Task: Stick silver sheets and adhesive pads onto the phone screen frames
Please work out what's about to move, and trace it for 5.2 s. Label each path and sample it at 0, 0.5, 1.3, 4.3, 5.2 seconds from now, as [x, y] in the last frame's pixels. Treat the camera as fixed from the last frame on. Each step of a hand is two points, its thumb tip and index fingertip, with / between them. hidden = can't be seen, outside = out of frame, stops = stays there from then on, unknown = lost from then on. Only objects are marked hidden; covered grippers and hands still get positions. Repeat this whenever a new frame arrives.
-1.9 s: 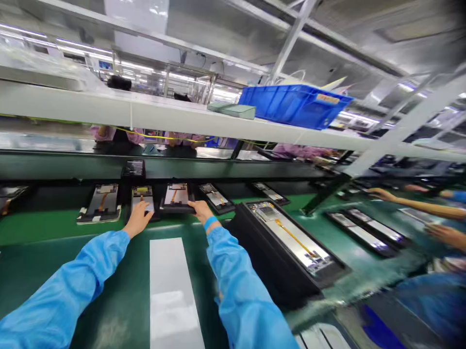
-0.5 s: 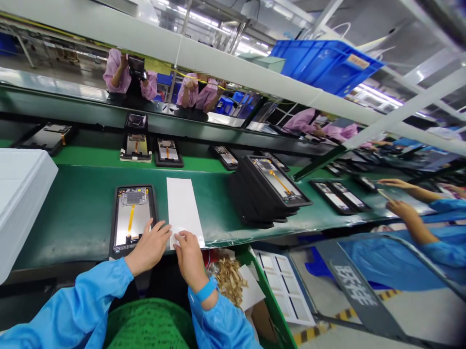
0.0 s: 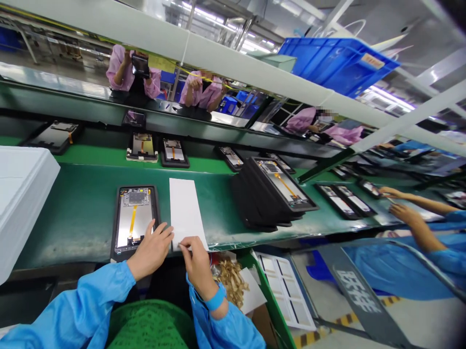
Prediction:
white backing sheet: [187, 212] [187, 212] [187, 212] [245, 273] hidden
left hand: [166, 243]/[177, 236] [134, 229]/[141, 216] [141, 229]/[141, 214] outside [16, 211]/[15, 197]
right hand: [185, 244]/[181, 247] [145, 197]/[148, 192] [135, 201]/[133, 198] [245, 260]/[241, 247] unknown

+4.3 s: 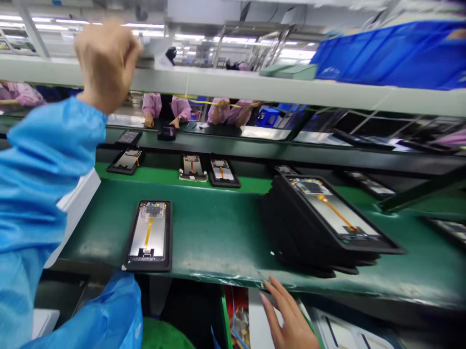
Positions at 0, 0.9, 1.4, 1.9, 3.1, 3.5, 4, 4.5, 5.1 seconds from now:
silver rectangular sheet with black edge: [34, 177] [34, 177] [34, 175] [45, 182] [158, 275] [161, 271] [169, 281] [181, 295] [140, 283]
left hand: [136, 56]/[128, 59] [66, 210]/[67, 201] [43, 174]/[26, 178] [37, 177]/[38, 179] [159, 266]/[165, 255] [158, 253]/[166, 245] [161, 258]/[174, 254] [174, 266]/[191, 265] [126, 266]/[131, 259]

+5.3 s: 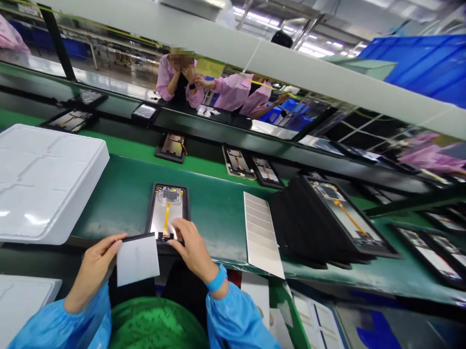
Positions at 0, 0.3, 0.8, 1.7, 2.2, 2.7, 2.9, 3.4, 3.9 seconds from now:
black screen frame with orange cable: [168, 215] [168, 215] [168, 215] [168, 215] [168, 215] [168, 215] [168, 215] [170, 218] [166, 144]
black screen frame with taped corners: [238, 162] [238, 162] [238, 162] [238, 162] [238, 162] [238, 162] [238, 162] [238, 162] [267, 159]
silver rectangular sheet with black edge: [138, 259] [135, 243] [144, 233] [171, 218] [170, 218] [168, 218] [168, 219] [171, 218] [164, 145]
left hand: [125, 241]/[126, 235] [127, 226]/[129, 221] [137, 216]/[139, 213] [164, 202]/[166, 202] [164, 202]/[166, 203] [161, 203]/[161, 205] [161, 204]/[160, 203] [162, 208]/[154, 194] [162, 139]/[155, 135]
right hand: [170, 242]/[171, 222] [165, 226]/[163, 221] [172, 204]/[167, 206] [192, 209]/[188, 207] [179, 219]/[174, 214] [175, 225]/[174, 214] [175, 225]/[173, 215] [181, 225]/[186, 204] [267, 172]/[272, 171]

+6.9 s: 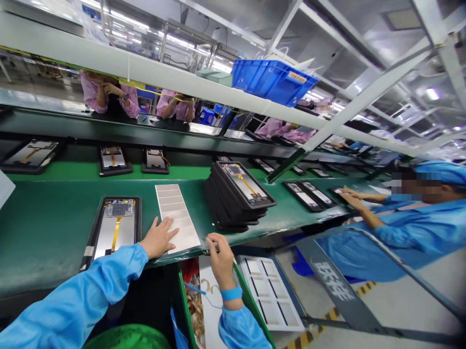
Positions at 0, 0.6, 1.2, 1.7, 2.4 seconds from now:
left hand: [174, 245]/[179, 229] [105, 242]/[115, 235] [103, 226]/[114, 218] [111, 224]/[116, 214] [104, 225]/[107, 219]
right hand: [209, 239]/[206, 240] [124, 211]/[124, 214] [118, 209]/[117, 212] [120, 208]/[120, 205] [123, 200]/[124, 201]

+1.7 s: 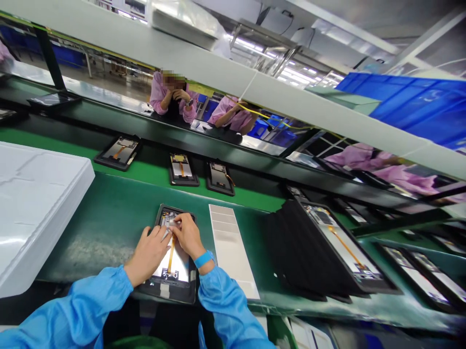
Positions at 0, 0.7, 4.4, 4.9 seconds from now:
silver rectangular sheet with black edge: hidden hidden [60, 183] [49, 186]
white plastic tray: [36, 206] [36, 206] outside outside
left hand: [167, 244]/[173, 233] [164, 247]/[166, 239] outside [26, 176]/[17, 183]

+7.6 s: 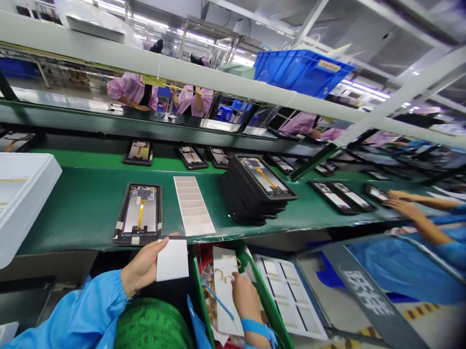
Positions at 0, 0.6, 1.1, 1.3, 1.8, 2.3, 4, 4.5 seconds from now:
black screen frame with taped corners: [140, 213] [140, 213] [140, 213] [140, 213] [140, 213] [140, 213] [146, 203] hidden
silver rectangular sheet with black edge: [173, 259] [162, 262] [123, 253] [116, 245] [132, 233] [146, 228] [146, 219] hidden
left hand: [170, 239]/[179, 235] [147, 234]/[151, 226] [105, 222]/[107, 217] [101, 209]/[101, 207] [124, 201]/[122, 201] [141, 201]/[138, 200] [141, 188]/[131, 181] unknown
right hand: [230, 267]/[228, 272] [169, 244]/[163, 235] [148, 214]/[146, 204] [146, 205]/[140, 202] [152, 195]/[149, 195] [155, 195]/[152, 195] [178, 185]/[179, 175] [230, 154]/[235, 154]

